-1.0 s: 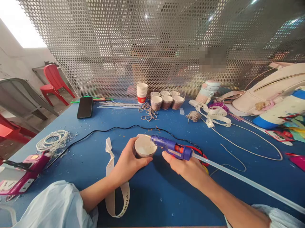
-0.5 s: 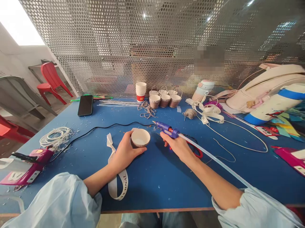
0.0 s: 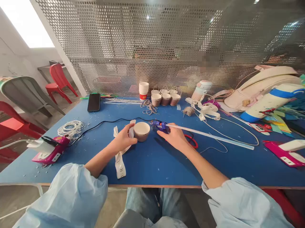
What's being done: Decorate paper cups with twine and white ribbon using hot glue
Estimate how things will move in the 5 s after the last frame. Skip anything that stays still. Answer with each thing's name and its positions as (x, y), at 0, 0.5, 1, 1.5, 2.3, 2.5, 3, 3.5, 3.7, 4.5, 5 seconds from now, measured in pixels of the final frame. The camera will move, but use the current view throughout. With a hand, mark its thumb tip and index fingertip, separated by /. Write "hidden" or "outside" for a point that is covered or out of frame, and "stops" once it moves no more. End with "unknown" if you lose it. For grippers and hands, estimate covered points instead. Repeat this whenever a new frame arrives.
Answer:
white printed ribbon: (120, 158) (115, 154) (112, 155) (113, 150) (112, 148) (111, 148) (112, 148) stops
left hand: (137, 139)/(136, 124) (126, 125)/(122, 117) (129, 125)/(132, 120) (130, 119)/(135, 119) (129, 128)/(136, 122) (132, 124)/(136, 124) (136, 120)/(135, 123) (136, 121)/(135, 122) (136, 122)/(136, 123) (136, 122)/(136, 124) (134, 123)/(135, 122)
right hand: (159, 131)/(162, 129) (159, 154)/(160, 160) (134, 121)/(136, 123) (143, 117)/(141, 118) (146, 124)/(139, 121) (145, 122)/(139, 122) (144, 122)/(142, 120) (145, 120)/(143, 121) (146, 121)/(143, 122) (145, 121)/(142, 123) (145, 121)/(140, 122)

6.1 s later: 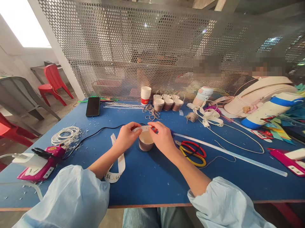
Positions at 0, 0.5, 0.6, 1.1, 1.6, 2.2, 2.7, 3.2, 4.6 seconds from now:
white printed ribbon: (119, 163) (119, 163) (119, 163) (119, 161) (119, 156) (121, 158) (121, 160) (122, 162) (122, 168)
left hand: (141, 130)/(142, 129) (140, 130)/(142, 130) (140, 130)/(142, 129) (141, 127)/(141, 128) (135, 122)/(132, 125) (141, 130)/(136, 133) (142, 133)/(138, 135) (139, 135)/(138, 136) (138, 136)/(138, 138)
right hand: (151, 128)/(146, 124) (151, 129)/(147, 127) (151, 129)/(147, 128) (149, 127)/(146, 127) (149, 144)/(150, 145) (152, 132)/(150, 129) (145, 133)/(144, 132) stops

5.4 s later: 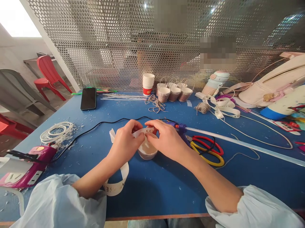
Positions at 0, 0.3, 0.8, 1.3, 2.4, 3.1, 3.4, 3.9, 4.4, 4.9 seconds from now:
white printed ribbon: (123, 172) (123, 172) (123, 170) (120, 163) (119, 159) (118, 156) (120, 153) (122, 154) (118, 160) (118, 160)
left hand: (140, 134)/(142, 131) (141, 134)/(142, 131) (143, 136)/(143, 130) (144, 131)/(140, 127) (132, 136)/(146, 130) (133, 138)/(145, 139) (141, 134)/(147, 138) (130, 152)/(140, 133) (163, 166)/(163, 155) (142, 157)/(140, 148)
right hand: (149, 132)/(144, 125) (148, 132)/(144, 127) (152, 134)/(146, 128) (152, 134)/(147, 128) (184, 141)/(184, 134) (173, 134)/(175, 133) (174, 133)/(175, 130) (178, 133)/(178, 131) (177, 136)/(177, 134) (177, 138)/(178, 136)

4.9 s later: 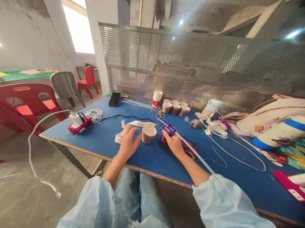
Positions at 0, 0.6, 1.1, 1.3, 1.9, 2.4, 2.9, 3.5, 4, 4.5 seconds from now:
blue hot glue gun: (168, 128) (163, 126) (166, 125) (165, 128) (169, 132) (171, 133) (169, 134) (164, 138) (161, 140) (161, 139)
white printed ribbon: (123, 132) (123, 132) (123, 132) (123, 132) (123, 132) (128, 134) (129, 133) (130, 133) (130, 134) (131, 135)
left hand: (140, 134)/(140, 130) (139, 136)/(140, 136) (140, 137)/(142, 137) (139, 137)/(141, 137) (135, 126)/(142, 117) (144, 123)/(151, 126) (145, 126)/(146, 127) (152, 125)/(152, 125) stops
right hand: (163, 130)/(165, 131) (160, 131)/(160, 133) (162, 129)/(162, 133) (161, 131)/(163, 136) (163, 135)/(164, 141) (163, 135)/(163, 140) (162, 136)/(165, 141) (163, 140)/(165, 142) (163, 143)/(161, 142) (160, 140)/(161, 143)

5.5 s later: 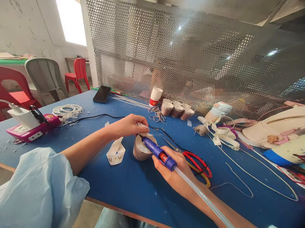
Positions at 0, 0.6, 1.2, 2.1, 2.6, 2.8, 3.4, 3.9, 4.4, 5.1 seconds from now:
blue hot glue gun: (159, 153) (160, 152) (161, 152) (167, 148) (164, 148) (163, 150) (162, 154) (161, 155) (177, 156) (178, 153)
right hand: (155, 156)/(161, 163) (156, 155)/(163, 163) (156, 154)/(161, 162) (159, 152)/(172, 171) (155, 152)/(169, 174) (155, 153)/(168, 174) (156, 156)/(159, 165) (154, 157)/(158, 168) (166, 160)/(173, 171) (168, 155)/(166, 167)

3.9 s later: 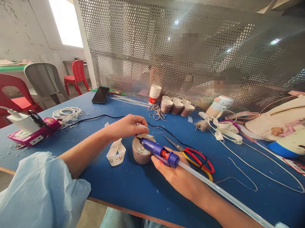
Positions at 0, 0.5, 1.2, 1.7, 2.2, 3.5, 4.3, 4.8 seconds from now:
blue hot glue gun: (161, 153) (178, 153) (178, 151) (167, 148) (165, 149) (165, 149) (167, 148) (165, 151)
right hand: (154, 155)/(158, 166) (166, 158)/(174, 168) (168, 152)/(167, 164) (160, 154)/(166, 169) (157, 152)/(162, 168) (156, 154)/(164, 168) (158, 153)/(167, 168) (155, 155)/(164, 170)

